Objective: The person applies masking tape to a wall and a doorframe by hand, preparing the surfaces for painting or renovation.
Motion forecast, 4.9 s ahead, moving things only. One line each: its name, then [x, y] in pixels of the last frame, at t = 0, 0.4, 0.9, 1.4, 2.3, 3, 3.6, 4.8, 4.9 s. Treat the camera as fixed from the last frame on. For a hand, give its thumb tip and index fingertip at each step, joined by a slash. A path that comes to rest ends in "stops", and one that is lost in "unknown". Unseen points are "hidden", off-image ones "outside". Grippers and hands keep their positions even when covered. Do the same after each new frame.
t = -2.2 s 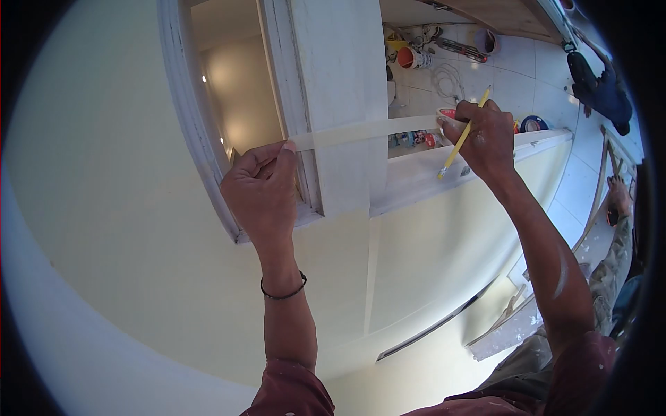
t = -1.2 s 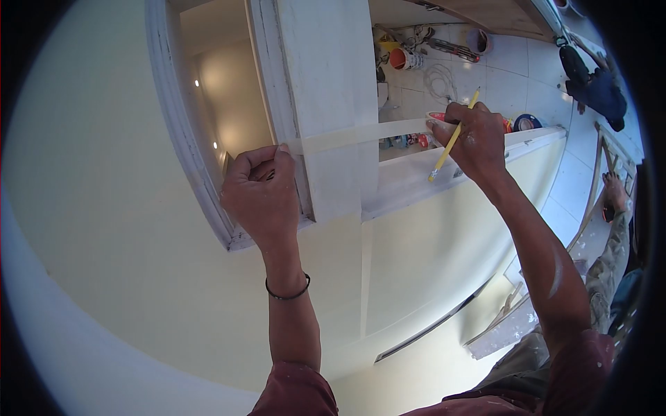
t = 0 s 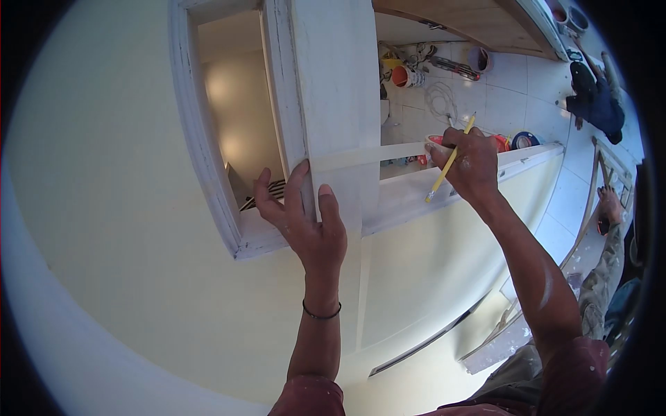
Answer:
yellow pencil: [452, 158] [452, 158] [453, 156] [450, 159] [449, 157] [452, 158] [470, 165] [488, 176] [487, 178]
masking tape roll with red core: [441, 147] [439, 145] [440, 145] [440, 145] [439, 144] [433, 142] [443, 169] [462, 172] [462, 173]
strip of masking tape: [362, 156] [360, 155] [363, 156] [369, 155] [369, 154] [360, 158] [349, 140] [344, 148] [344, 147]
left hand: [323, 192]/[305, 166] [328, 198]/[311, 167] [317, 172]/[307, 162] [320, 163]/[311, 163] [327, 163]/[313, 165] [358, 167]/[294, 160] [362, 172]/[366, 164] [355, 176]/[364, 168] [358, 175]/[366, 168]
right hand: [431, 150]/[445, 152] [431, 149]/[446, 153] [431, 148]/[445, 150] [432, 150]/[445, 150] [430, 150]/[441, 147] [427, 151]/[439, 147] [438, 159]/[457, 165] [451, 172]/[469, 172] [450, 172]/[468, 172]

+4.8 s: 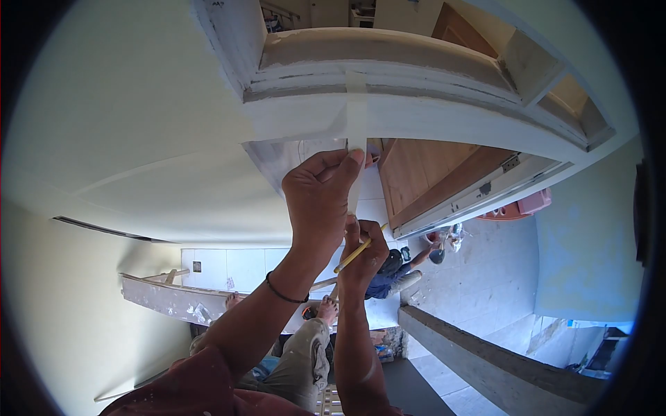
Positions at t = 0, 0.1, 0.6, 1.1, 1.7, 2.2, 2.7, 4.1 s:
yellow pencil: [360, 249] [359, 249] [357, 241] [356, 235] [374, 224] [401, 125] [397, 116] [400, 102]
masking tape roll with red core: [351, 225] [351, 225] [348, 217] [346, 212] [350, 177] [337, 167] hidden [329, 162]
left hand: [358, 156]/[360, 158] [359, 158]/[360, 159] [353, 144]/[354, 146] [351, 137]/[351, 136] [349, 138]/[350, 135] [349, 138]/[351, 136] [349, 138]/[351, 133] [350, 146]/[349, 142]
right hand: [350, 217]/[350, 228] [350, 217]/[350, 227] [348, 211]/[348, 224] [347, 204]/[347, 216] [363, 192]/[378, 192] [351, 120]/[357, 97] [355, 110]/[360, 82] [358, 104]/[361, 82]

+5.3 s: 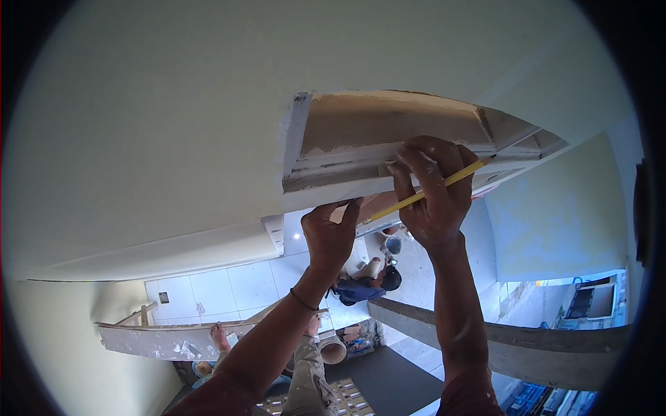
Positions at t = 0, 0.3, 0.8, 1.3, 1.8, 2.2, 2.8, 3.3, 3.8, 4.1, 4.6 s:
yellow pencil: [428, 190] [423, 227] [429, 194] [432, 196] [388, 259] [371, 228] [372, 220] [379, 210] [374, 201] [376, 208] [371, 218]
masking tape roll with red core: [337, 216] [338, 215] [340, 217] [339, 217] [356, 239] [355, 233] [362, 229] [362, 232] [359, 244] [367, 236] [366, 241]
strip of masking tape: [383, 175] [383, 176] [382, 178] [383, 177] [376, 179] [372, 180] [377, 185] stops
left hand: [358, 201]/[353, 194] [357, 201]/[353, 195] [358, 200]/[354, 195] [358, 202]/[354, 194] [360, 207]/[358, 199] [355, 208]/[352, 201] [370, 203]/[370, 196] [370, 201]/[370, 196] [373, 201]/[371, 194] [375, 202]/[373, 196] [372, 202]/[369, 193]
right hand: [397, 172]/[401, 161] [403, 195]/[405, 184] [395, 185]/[399, 168] [399, 184]/[406, 165] [378, 238]/[387, 229] [364, 210]/[363, 201] [368, 204]/[363, 205] [369, 202]/[368, 201] [365, 198]/[356, 196] [369, 202]/[362, 203] [366, 207]/[360, 210]

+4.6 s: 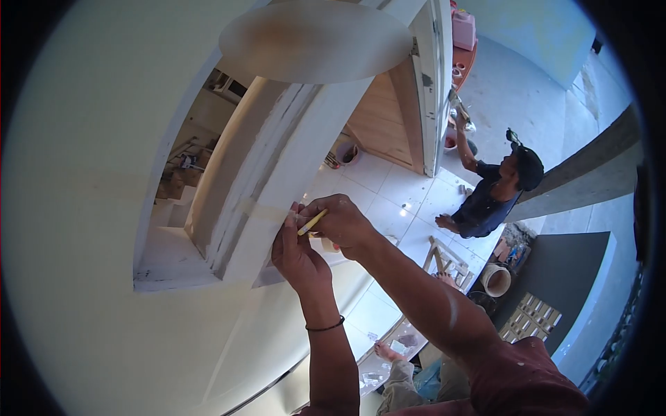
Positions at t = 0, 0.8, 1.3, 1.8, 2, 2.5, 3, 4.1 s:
yellow pencil: [315, 219] [328, 235] [391, 290] [404, 297] [408, 295] [410, 295] [422, 297] [444, 337]
masking tape roll with red core: [327, 241] [339, 247] [402, 283] [414, 279] [415, 282] [415, 287] [422, 293] [435, 326]
left hand: [287, 219]/[291, 208] [292, 215]/[292, 207] [312, 238]/[313, 228] [297, 240]/[291, 216] [296, 236]/[291, 211] [284, 241]/[291, 205] [288, 248]/[290, 210] [318, 282]/[309, 246]
right hand: [300, 218]/[300, 224] [321, 240]/[323, 238] [378, 290]/[382, 291] [395, 294]/[397, 295] [399, 293]/[400, 294] [404, 295]/[403, 295] [413, 295]/[413, 296] [436, 334]/[435, 334]

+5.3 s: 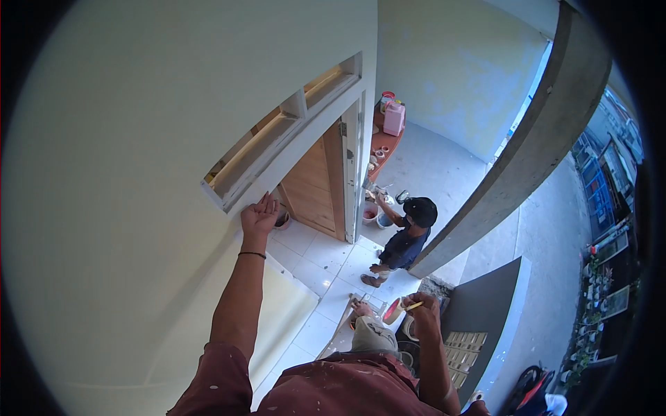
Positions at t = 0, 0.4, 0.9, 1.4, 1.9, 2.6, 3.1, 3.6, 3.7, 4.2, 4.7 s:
yellow pencil: [415, 306] [418, 304] [413, 296] [408, 285] [393, 284] [399, 281] [388, 276] [394, 279] [397, 282] [396, 280] [328, 309]
masking tape roll with red core: [394, 311] [407, 315] [402, 293] [390, 291] [375, 296] [392, 291] [383, 270] [385, 272] [387, 272] [376, 282] [296, 316]
left hand: [263, 206]/[265, 193] [265, 209]/[265, 196] [255, 180]/[262, 189] [251, 177]/[258, 187] [254, 176]/[259, 188] [252, 176]/[261, 189] [251, 177]/[260, 189] [251, 175]/[258, 186] [251, 175]/[259, 186] [250, 197]/[271, 212] [290, 351]/[271, 331]
right hand: [409, 300]/[408, 304] [411, 298]/[410, 301] [403, 290]/[402, 292] [403, 281]/[400, 284] [385, 278]/[384, 281] [393, 278]/[390, 277] [383, 274]/[381, 272] [388, 278]/[387, 276] [390, 281]/[388, 279] [384, 275]/[383, 275] [313, 313]/[309, 305]

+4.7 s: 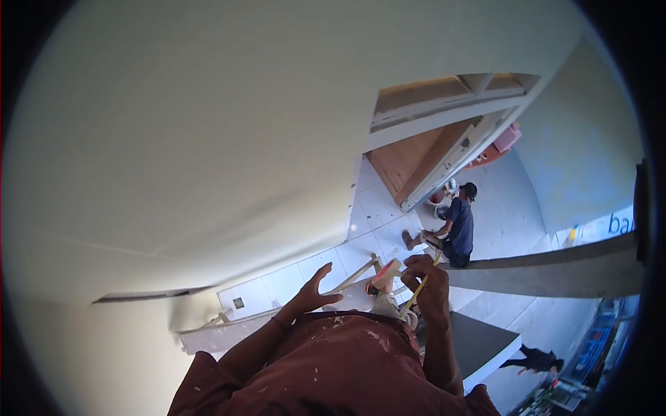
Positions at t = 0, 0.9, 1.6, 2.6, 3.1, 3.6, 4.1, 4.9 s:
yellow pencil: [420, 286] [327, 283] [375, 225] [304, 192] [346, 173] [329, 203] [294, 195] [154, 312]
masking tape roll with red core: [386, 275] [308, 287] [314, 301] [269, 334] [279, 331] [278, 332] [253, 350] [219, 364]
left hand: [341, 295]/[329, 264] [324, 297]/[298, 256] [317, 308]/[318, 298] [264, 325]/[269, 324] [273, 323]/[274, 316] [270, 325]/[273, 318] [246, 345]/[247, 339] [211, 361]/[213, 357]
right hand: [403, 281]/[406, 271] [303, 284]/[300, 274] [353, 213]/[362, 214] [280, 188]/[303, 193] [325, 170]/[349, 176] [331, 185]/[350, 170] [294, 178]/[329, 168] [148, 310]/[144, 290]

